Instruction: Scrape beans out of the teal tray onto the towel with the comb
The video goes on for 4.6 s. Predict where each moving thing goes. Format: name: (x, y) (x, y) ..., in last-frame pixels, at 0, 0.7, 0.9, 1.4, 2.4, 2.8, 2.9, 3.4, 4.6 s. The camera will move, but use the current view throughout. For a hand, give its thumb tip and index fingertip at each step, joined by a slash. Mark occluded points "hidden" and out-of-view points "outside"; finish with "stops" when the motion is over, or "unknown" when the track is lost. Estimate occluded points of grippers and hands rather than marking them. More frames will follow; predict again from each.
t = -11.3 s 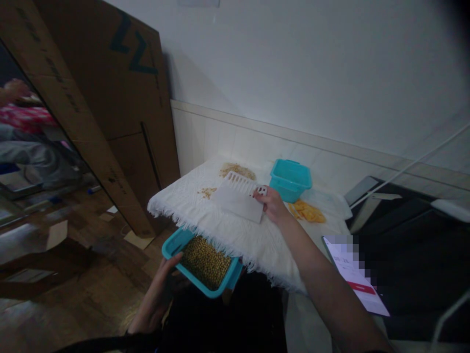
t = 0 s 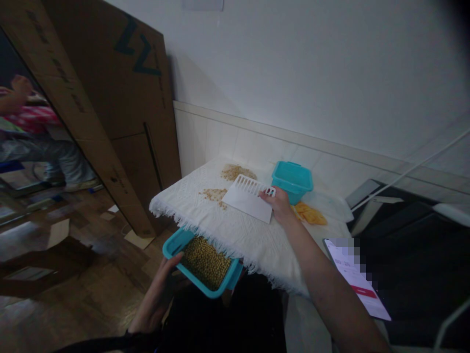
white comb scraper: (250, 197) (243, 200) (244, 201) (240, 203) (229, 217) (249, 196) (248, 196) (247, 197) (236, 200)
right hand: (255, 193)/(264, 193) (250, 195)/(258, 195) (249, 195)/(258, 196) (246, 197)/(255, 197) (238, 209)/(243, 204) (255, 189)/(265, 192) (254, 190)/(263, 193) (253, 191)/(262, 193) (241, 195)/(251, 196)

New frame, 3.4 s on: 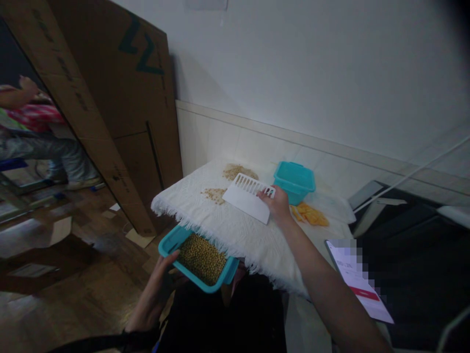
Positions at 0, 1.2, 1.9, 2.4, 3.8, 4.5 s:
teal tray of beans: (199, 258) hidden (189, 252) (190, 251) (188, 254) (182, 250)
white comb scraper: (249, 197) (238, 200) (231, 200) (222, 210) (232, 197) (222, 195)
right hand: (255, 191)/(264, 193) (243, 195)/(253, 196) (236, 194)/(246, 195) (228, 205)/(238, 203) (238, 193)/(246, 197) (228, 192)/(236, 195)

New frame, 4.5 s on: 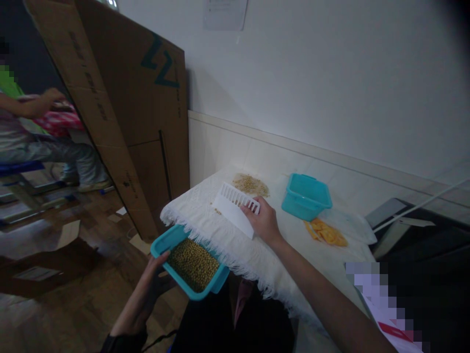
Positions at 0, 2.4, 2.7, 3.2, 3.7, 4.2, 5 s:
teal tray of beans: (191, 264) hidden (189, 262) (184, 259) (185, 258) (183, 257) (181, 256)
white comb scraper: (236, 208) (224, 203) (223, 203) (220, 205) (232, 218) (223, 218) (216, 208)
right hand: (241, 205)/(250, 209) (230, 205)/(234, 208) (228, 206)/(232, 208) (227, 208)/(231, 211) (237, 220)/(242, 223) (230, 220)/(234, 223) (222, 211)/(225, 213)

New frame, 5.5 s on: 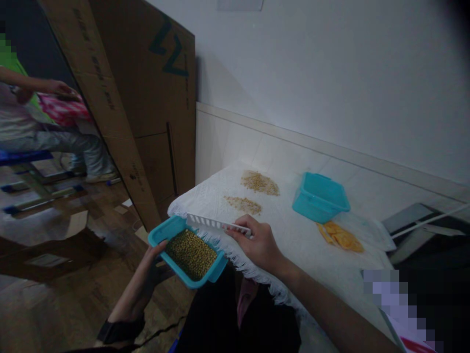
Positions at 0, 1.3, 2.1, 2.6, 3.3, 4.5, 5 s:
teal tray of beans: (188, 253) (200, 263) (199, 262) stops
white comb scraper: (217, 227) (238, 192) (232, 196) (229, 196) (226, 197) (226, 199) (224, 202)
left hand: (169, 240)/(171, 238) (182, 248)/(180, 245) (180, 248)/(180, 246) stops
right hand: (227, 228)/(231, 232) (243, 194)/(247, 194) (238, 198)/(242, 198) (236, 199)/(241, 200) (235, 200)/(239, 200) (233, 201)/(239, 202) (229, 206)/(234, 208)

